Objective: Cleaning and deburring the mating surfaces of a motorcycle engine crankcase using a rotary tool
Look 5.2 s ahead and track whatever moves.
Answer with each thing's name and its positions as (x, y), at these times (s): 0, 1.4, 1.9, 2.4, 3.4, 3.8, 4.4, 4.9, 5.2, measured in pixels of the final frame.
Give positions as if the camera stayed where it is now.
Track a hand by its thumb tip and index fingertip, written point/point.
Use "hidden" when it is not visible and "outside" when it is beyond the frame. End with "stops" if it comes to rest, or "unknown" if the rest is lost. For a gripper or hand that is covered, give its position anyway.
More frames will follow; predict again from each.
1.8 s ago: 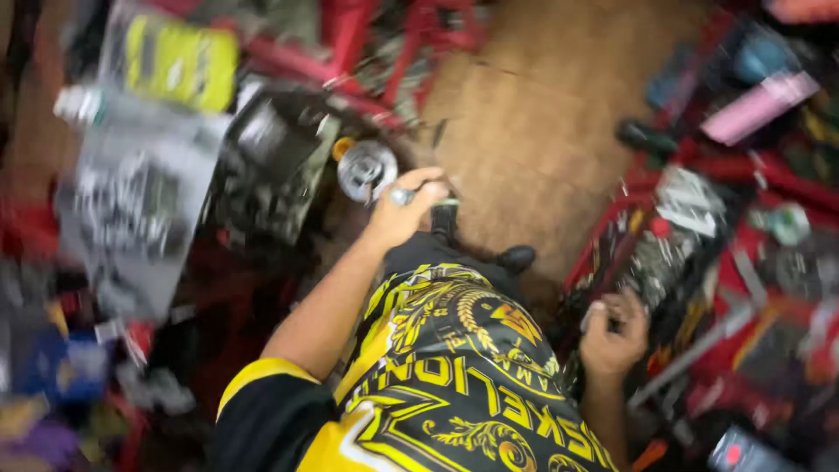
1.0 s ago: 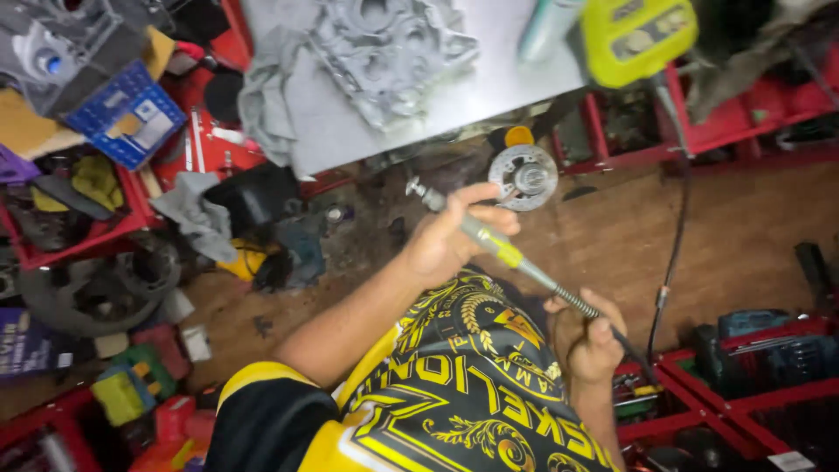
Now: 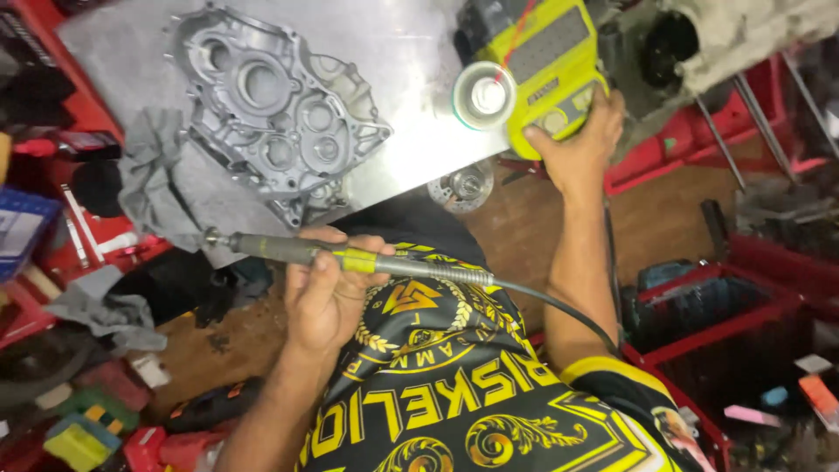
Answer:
gray and yellow rotary tool handpiece: (312, 253) (319, 238) (336, 245) (343, 243) (398, 192) (387, 199) (378, 163) (369, 172) (370, 170)
aluminum engine crankcase: (278, 111) (278, 111) (278, 111) (278, 111) (278, 111) (278, 111) (283, 131) stops
left hand: (328, 259)/(340, 240) (341, 243)/(353, 227) (363, 248)/(372, 234) (370, 246)/(378, 233) (389, 176)/(409, 186) (380, 189)/(397, 195) (345, 182)/(309, 148) (338, 174)/(303, 152) (338, 174)/(302, 152)
right hand: (530, 136)/(598, 87) (550, 119)/(572, 113) (549, 118)/(575, 118) (549, 117)/(577, 119) (399, 228)/(436, 190) (380, 227)/(396, 188) (383, 183)/(384, 154) (382, 193)/(378, 164) (382, 195)/(378, 164)

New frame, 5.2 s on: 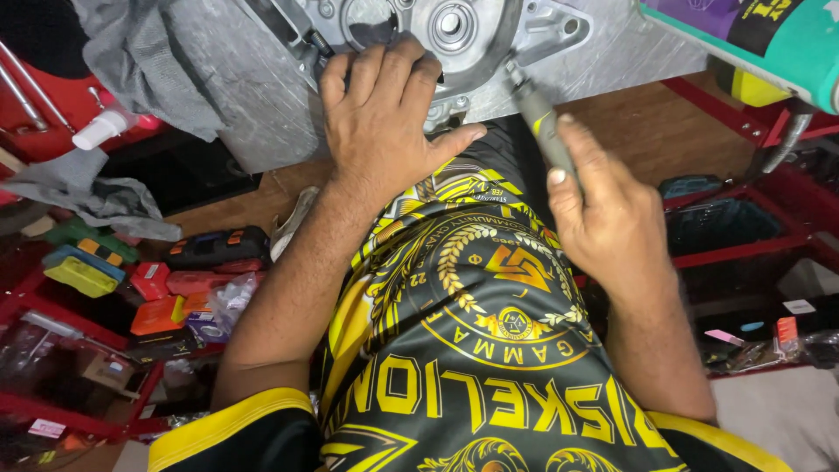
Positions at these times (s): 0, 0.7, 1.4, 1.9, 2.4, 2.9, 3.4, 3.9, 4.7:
gray and yellow rotary tool handpiece: (544, 131) (542, 139) (535, 142) (561, 135) (536, 147) (550, 133) (548, 134) (537, 144) (533, 140)
aluminum engine crankcase: (400, 26) (405, 25) (408, 23) (413, 22) stops
left hand: (490, 126)/(430, 67) (494, 128)/(435, 70) (498, 129)/(442, 71) (500, 127)/(445, 71) (505, 127)/(451, 72) stops
right hand: (556, 179)/(562, 126) (556, 185)/(565, 133) (548, 187)/(555, 141) (566, 179)/(581, 134) (545, 190)/(557, 149) (555, 177)/(571, 135) (552, 176)/(569, 134) (543, 183)/(556, 146) (541, 180)/(554, 140)

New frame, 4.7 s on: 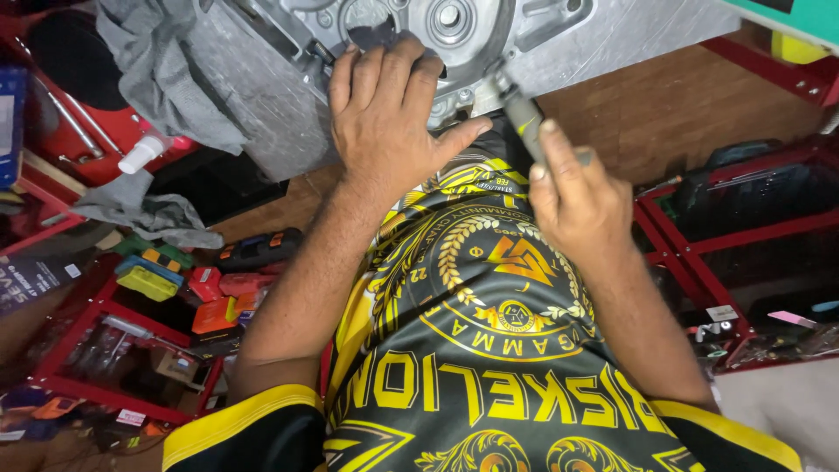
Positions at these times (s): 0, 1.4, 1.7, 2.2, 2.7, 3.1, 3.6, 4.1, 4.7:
gray and yellow rotary tool handpiece: (530, 128) (550, 121) (539, 128) (549, 121) (546, 122) (571, 111) (570, 113) (582, 128) (506, 120)
aluminum engine crankcase: (400, 21) (405, 20) (406, 16) (404, 14) (404, 11) (403, 12) (405, 10) (395, 14) (365, 65)
left hand: (495, 119)/(434, 69) (496, 117)/(437, 67) (497, 118)/(438, 66) (496, 119)/(437, 68) (496, 115)/(437, 67) (490, 114)/(436, 70) (488, 114)/(433, 71) (468, 115)/(423, 78) (395, 136)/(354, 105)
right hand: (542, 169)/(550, 126) (551, 168)/(577, 126) (544, 171)/(560, 131) (550, 169)/(570, 130) (550, 168)/(566, 130) (566, 160)/(594, 120) (565, 165)/(595, 123) (577, 174)/(604, 135) (527, 163)/(524, 120)

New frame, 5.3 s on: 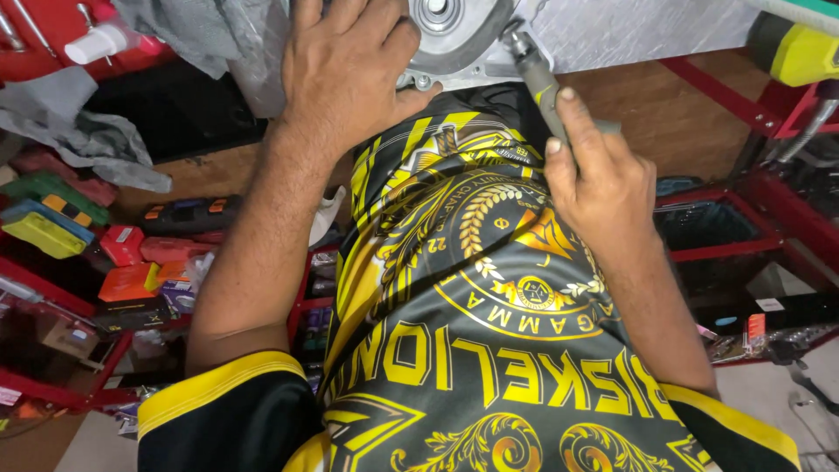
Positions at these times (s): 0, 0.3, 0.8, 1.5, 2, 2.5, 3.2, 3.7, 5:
gray and yellow rotary tool handpiece: (545, 93) (535, 100) (538, 101) (527, 108) (526, 108) (522, 110) (532, 107) (527, 111) (546, 87)
aluminum engine crankcase: (426, 16) (424, 15) (424, 14) (425, 13) (427, 16) (429, 14) (429, 13) (429, 14) (405, 9)
left hand: (439, 87)/(402, 39) (437, 86)/(397, 41) (433, 81)/(397, 40) (436, 82)/(401, 36) (437, 81)/(401, 40) (437, 80)/(405, 36) (438, 82)/(404, 38) (438, 80)/(404, 36) (392, 92)/(362, 41)
right hand: (558, 142)/(569, 95) (550, 146)/(557, 101) (553, 147)/(560, 101) (546, 154)/(549, 109) (546, 152)/(549, 108) (544, 154)/(542, 112) (550, 154)/(553, 109) (547, 158)/(548, 115) (560, 136)/(571, 86)

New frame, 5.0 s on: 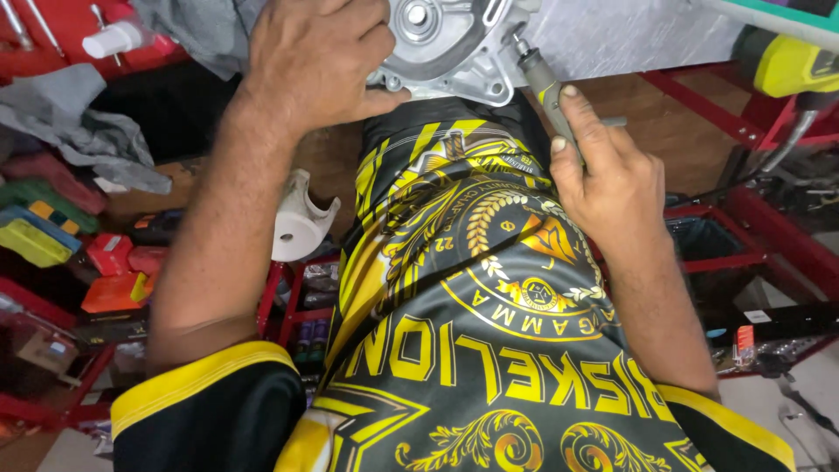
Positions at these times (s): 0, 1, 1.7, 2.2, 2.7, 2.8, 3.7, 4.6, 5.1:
gray and yellow rotary tool handpiece: (549, 94) (515, 115) (516, 111) (530, 108) (530, 97) (528, 109) (524, 114) (537, 119) (533, 116)
right hand: (562, 142)/(573, 93) (536, 159)/(533, 114) (536, 152)/(535, 108) (548, 153)/(550, 108) (545, 144)/(550, 98) (547, 156)/(548, 110) (544, 158)/(544, 118) (555, 161)/(555, 119) (551, 160)/(553, 117)

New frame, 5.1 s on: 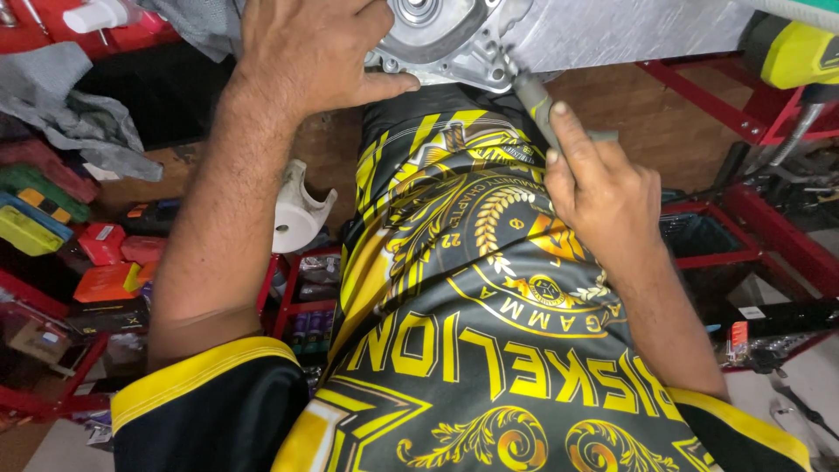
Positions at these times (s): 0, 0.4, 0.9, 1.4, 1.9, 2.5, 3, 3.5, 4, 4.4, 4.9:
gray and yellow rotary tool handpiece: (541, 108) (546, 104) (546, 118) (547, 126) (547, 68) (545, 95) (553, 82) (566, 77) (573, 31) (552, 54) (553, 51)
aluminum engine crankcase: (416, 13) (417, 12) (415, 15) (414, 12) outside (415, 1) (412, 1) stops
left hand: (406, 84)/(368, 25) (408, 84)/(366, 27) (407, 77)/(368, 21) (407, 72)/(366, 16) (416, 88)/(379, 26) (427, 117)/(386, 48) (423, 120)/(386, 48) (423, 120)/(379, 52) stops
right hand: (558, 153)/(562, 109) (560, 151)/(565, 107) (562, 164)/(565, 123) (566, 169)/(568, 128) (561, 121)/(569, 66) (563, 141)/(568, 91) (568, 131)/(576, 80) (577, 128)/(588, 78) (583, 93)/(600, 32) (570, 105)/(582, 45) (566, 108)/(580, 46)

